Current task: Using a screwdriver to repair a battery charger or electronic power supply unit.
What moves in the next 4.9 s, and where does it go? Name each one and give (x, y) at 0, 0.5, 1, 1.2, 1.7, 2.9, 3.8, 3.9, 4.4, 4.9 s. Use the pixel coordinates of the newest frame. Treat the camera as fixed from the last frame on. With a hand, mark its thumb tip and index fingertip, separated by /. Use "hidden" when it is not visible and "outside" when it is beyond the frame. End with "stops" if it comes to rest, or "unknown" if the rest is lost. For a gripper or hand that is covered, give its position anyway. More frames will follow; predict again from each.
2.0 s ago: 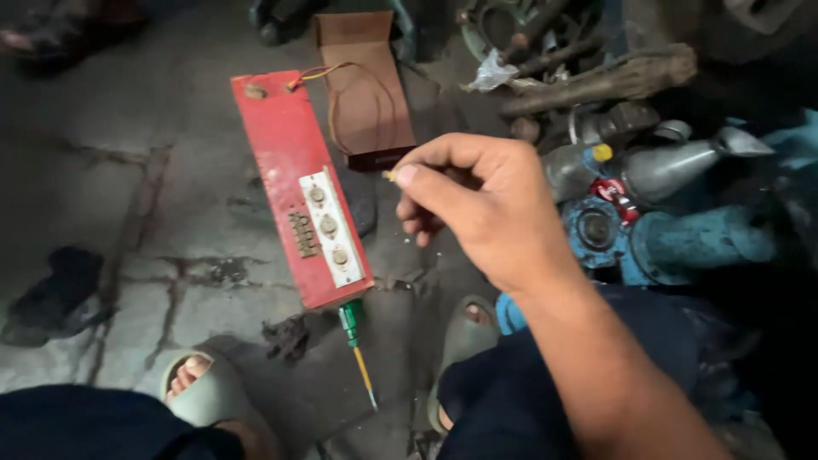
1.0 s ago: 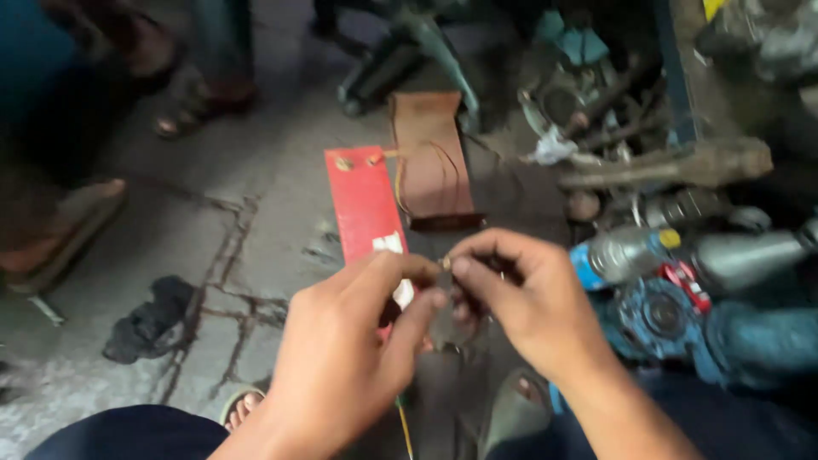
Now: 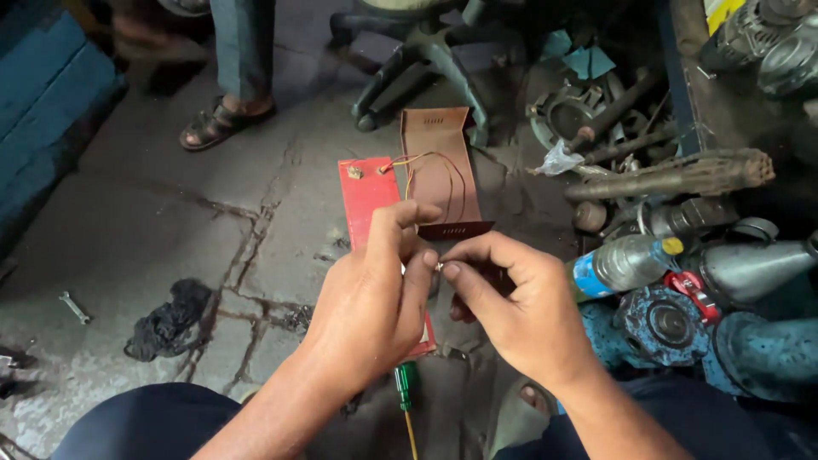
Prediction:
small metal screw: (438, 266) (449, 263) (446, 267) (443, 264) (450, 265) (448, 264) (452, 261) (450, 268) (456, 259) (444, 257)
left hand: (429, 260)/(421, 211) (433, 278)/(443, 211) (432, 265)/(429, 208) (431, 264)/(429, 209) (439, 288)/(450, 219) (437, 277)/(444, 217) (439, 270)/(438, 264) (440, 270)/(440, 272) (442, 259)/(440, 240) (434, 262)/(422, 225)
right hand: (451, 273)/(446, 266) (465, 267)/(459, 264) (459, 275)/(452, 264) (468, 279)/(465, 251) (468, 260)/(458, 277) (464, 267)/(453, 260) (462, 264)/(457, 262) (459, 269)/(455, 269) (464, 258)/(459, 256) (456, 263)/(452, 245)

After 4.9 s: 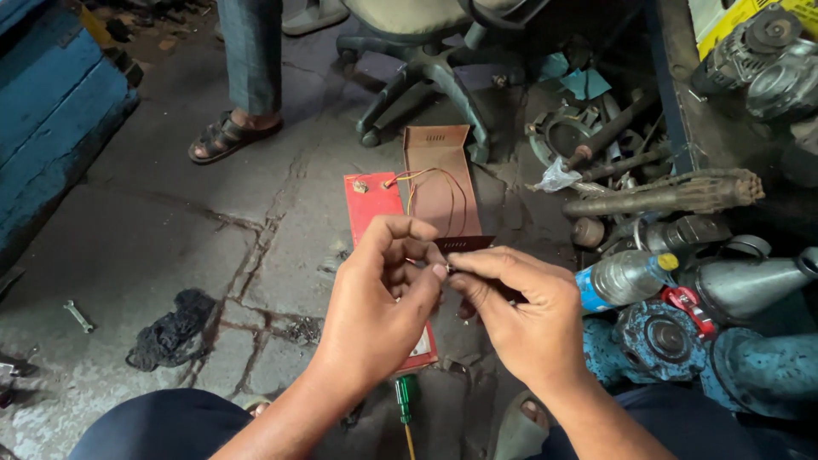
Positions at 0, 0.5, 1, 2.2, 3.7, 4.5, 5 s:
small metal screw: (449, 267) (452, 270) (454, 270) (453, 270) (450, 274) (440, 303) (411, 283)
left hand: (438, 272)/(427, 236) (440, 275)/(431, 242) (440, 274)/(428, 243) (441, 271)/(429, 242) (437, 274)/(425, 241) (426, 301)/(412, 260) (397, 280)/(384, 247)
right hand: (460, 273)/(456, 255) (463, 271)/(456, 278) (463, 278)/(463, 263) (458, 275)/(458, 269) (454, 279)/(450, 269) (455, 311)/(449, 295) (470, 295)/(463, 286)

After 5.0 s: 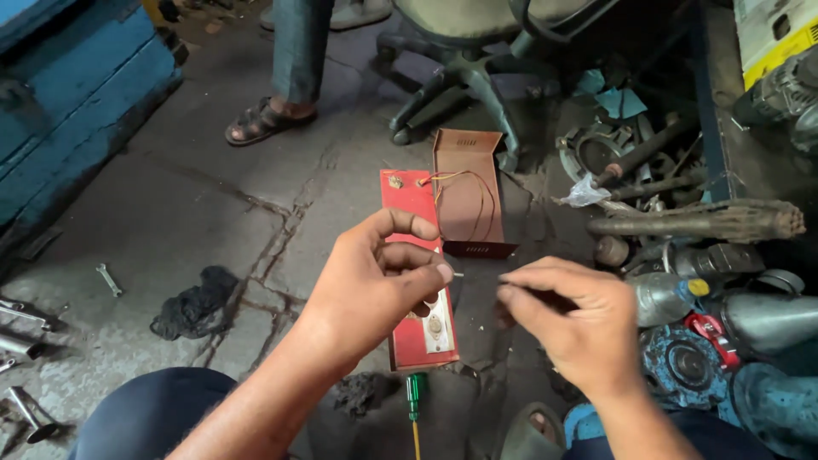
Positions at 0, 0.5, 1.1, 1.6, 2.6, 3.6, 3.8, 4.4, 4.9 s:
red circuit panel with white transistor plate: (418, 256) (418, 256) (418, 256) (418, 256) (418, 256) (405, 273) (407, 274) (413, 274) (400, 259)
small metal screw: (458, 275) (375, 217) (346, 236) hidden hidden hidden hidden hidden hidden
left hand: (445, 270)/(433, 239) (362, 222)/(351, 189) (331, 224)/(334, 200) (387, 279)/(379, 228) (417, 249)/(416, 253) (390, 232)/(389, 234) (389, 230)/(389, 234) (383, 233)/(380, 235) (356, 276)/(350, 274)
right hand: (510, 294)/(504, 285) (547, 271)/(531, 263) (443, 319)/(443, 311) (428, 338)/(426, 322) (441, 316)/(442, 318) (443, 343)/(431, 340) (433, 341)/(429, 338) (463, 354)/(442, 334) (452, 345)/(436, 326)

